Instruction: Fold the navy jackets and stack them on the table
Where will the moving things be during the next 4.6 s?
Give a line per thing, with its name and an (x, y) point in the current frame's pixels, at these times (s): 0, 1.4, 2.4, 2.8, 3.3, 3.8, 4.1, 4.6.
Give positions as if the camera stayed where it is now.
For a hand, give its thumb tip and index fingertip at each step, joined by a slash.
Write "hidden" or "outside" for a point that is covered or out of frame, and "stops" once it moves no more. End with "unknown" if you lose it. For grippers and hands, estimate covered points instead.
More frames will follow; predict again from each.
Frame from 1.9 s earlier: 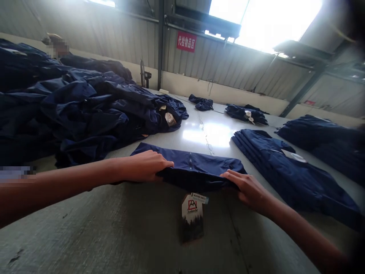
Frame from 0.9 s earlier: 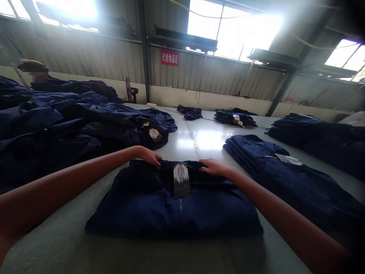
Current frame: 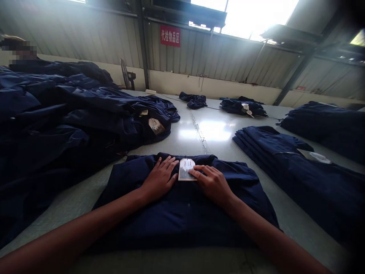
left hand: (177, 174)/(180, 162) (177, 174)/(175, 158) (150, 183)/(150, 165) (151, 189)/(153, 173) (164, 177)/(168, 164) (180, 177)/(185, 170) (180, 178)/(185, 173) (180, 175)/(185, 172)
right hand: (197, 176)/(189, 171) (210, 168)/(211, 157) (232, 184)/(227, 172) (232, 190)/(228, 177) (216, 178)/(212, 163) (188, 176)/(181, 167) (188, 176)/(181, 170) (192, 170)/(186, 164)

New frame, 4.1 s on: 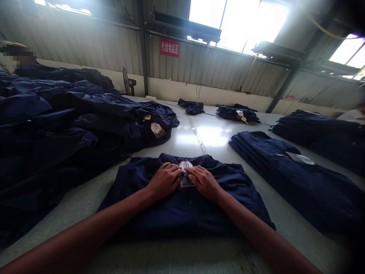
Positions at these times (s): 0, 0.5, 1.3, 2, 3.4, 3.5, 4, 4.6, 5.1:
navy jacket with hang tag: (187, 199) (187, 205) (190, 205) (231, 222) (323, 152) (319, 163) (316, 165) (312, 165) (333, 171)
left hand: (181, 178)/(186, 173) (182, 175)/(186, 172) (138, 181)/(131, 175) (176, 165)/(177, 161) (269, 118)/(271, 106) (258, 133)/(270, 126) (260, 145)/(274, 141) (260, 149)/(275, 149) (204, 155)/(210, 148)
right hand: (189, 176)/(182, 170) (193, 170)/(187, 164) (236, 190)/(236, 182) (302, 236)/(306, 217) outside unknown

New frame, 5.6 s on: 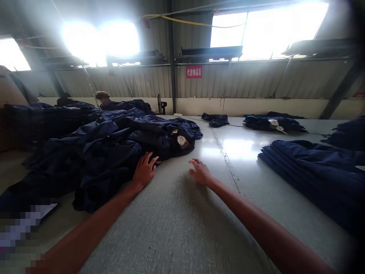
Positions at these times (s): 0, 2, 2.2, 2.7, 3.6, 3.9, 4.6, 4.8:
navy jacket with hang tag: (128, 145) (141, 155) (170, 166) (206, 182) (219, 177) (220, 211) (217, 210) (220, 217)
left hand: (156, 165)/(159, 157) (137, 148)/(137, 143) (157, 161)/(157, 143) (204, 161)/(213, 148) (173, 147)/(186, 145) (164, 176)/(176, 169) unknown
right hand: (191, 168)/(189, 162) (194, 151)/(187, 149) (230, 146)/(226, 146) (248, 141)/(245, 132) (267, 215)/(237, 183) (252, 237)/(229, 202) (242, 164)/(245, 161) (239, 168)/(241, 157)

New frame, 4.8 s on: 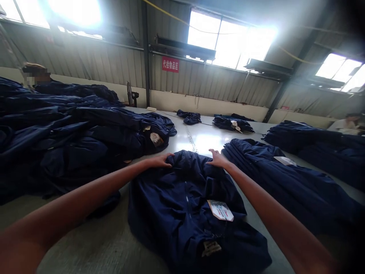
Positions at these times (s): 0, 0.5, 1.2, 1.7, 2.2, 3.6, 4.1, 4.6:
navy jacket with hang tag: (189, 207) (192, 216) (187, 219) (187, 218) (185, 221) (184, 215) (180, 196) (182, 207)
left hand: (173, 164)/(175, 155) (147, 181)/(151, 172) (137, 167)/(139, 160) (177, 160)/(177, 155) (178, 169)/(176, 159) (153, 191)/(164, 188) (168, 131)/(164, 126) (156, 161)/(156, 155)
right hand: (207, 163)/(209, 154) (207, 164)/(208, 160) (207, 164)/(207, 160) (211, 165)/(210, 158) (207, 173)/(205, 165) (201, 183)/(203, 188) (208, 129)/(211, 126) (206, 168)/(205, 162)

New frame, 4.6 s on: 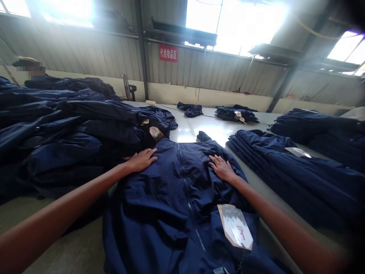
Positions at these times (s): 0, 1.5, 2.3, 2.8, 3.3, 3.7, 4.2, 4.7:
navy jacket with hang tag: (185, 204) (194, 204) (193, 206) (193, 205) (192, 204) (194, 210) (193, 205) (191, 205)
right hand: (210, 163)/(209, 156) (222, 159)/(224, 162) (222, 159)/(223, 163) (211, 167)/(206, 161) (210, 166)/(206, 163) (212, 170)/(213, 173) (214, 171)/(212, 172) (211, 165)/(209, 167)

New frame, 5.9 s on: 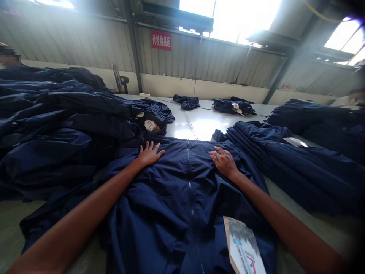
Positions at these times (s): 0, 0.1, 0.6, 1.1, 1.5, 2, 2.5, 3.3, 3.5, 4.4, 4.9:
navy jacket with hang tag: (190, 199) (188, 200) (186, 199) (184, 204) (184, 208) (186, 206) (185, 204) (186, 205) (186, 203) (190, 190) (188, 192)
left hand: (164, 150)/(158, 144) (163, 150)/(157, 143) (189, 152)/(187, 143) (183, 155)/(183, 149) (184, 155)/(184, 149) (184, 155)/(184, 149) (184, 155)/(183, 149) (180, 166)/(178, 154) (182, 162)/(178, 154) (182, 157)/(183, 151) (182, 156)/(182, 151)
right hand: (212, 156)/(210, 153) (218, 152)/(216, 149) (227, 168)/(228, 161) (237, 166)/(239, 161) (239, 165)/(237, 157) (222, 178)/(215, 170) (222, 178)/(215, 169) (224, 180)/(216, 176) (225, 179)/(218, 175) (228, 177)/(221, 170) (229, 175)/(223, 169)

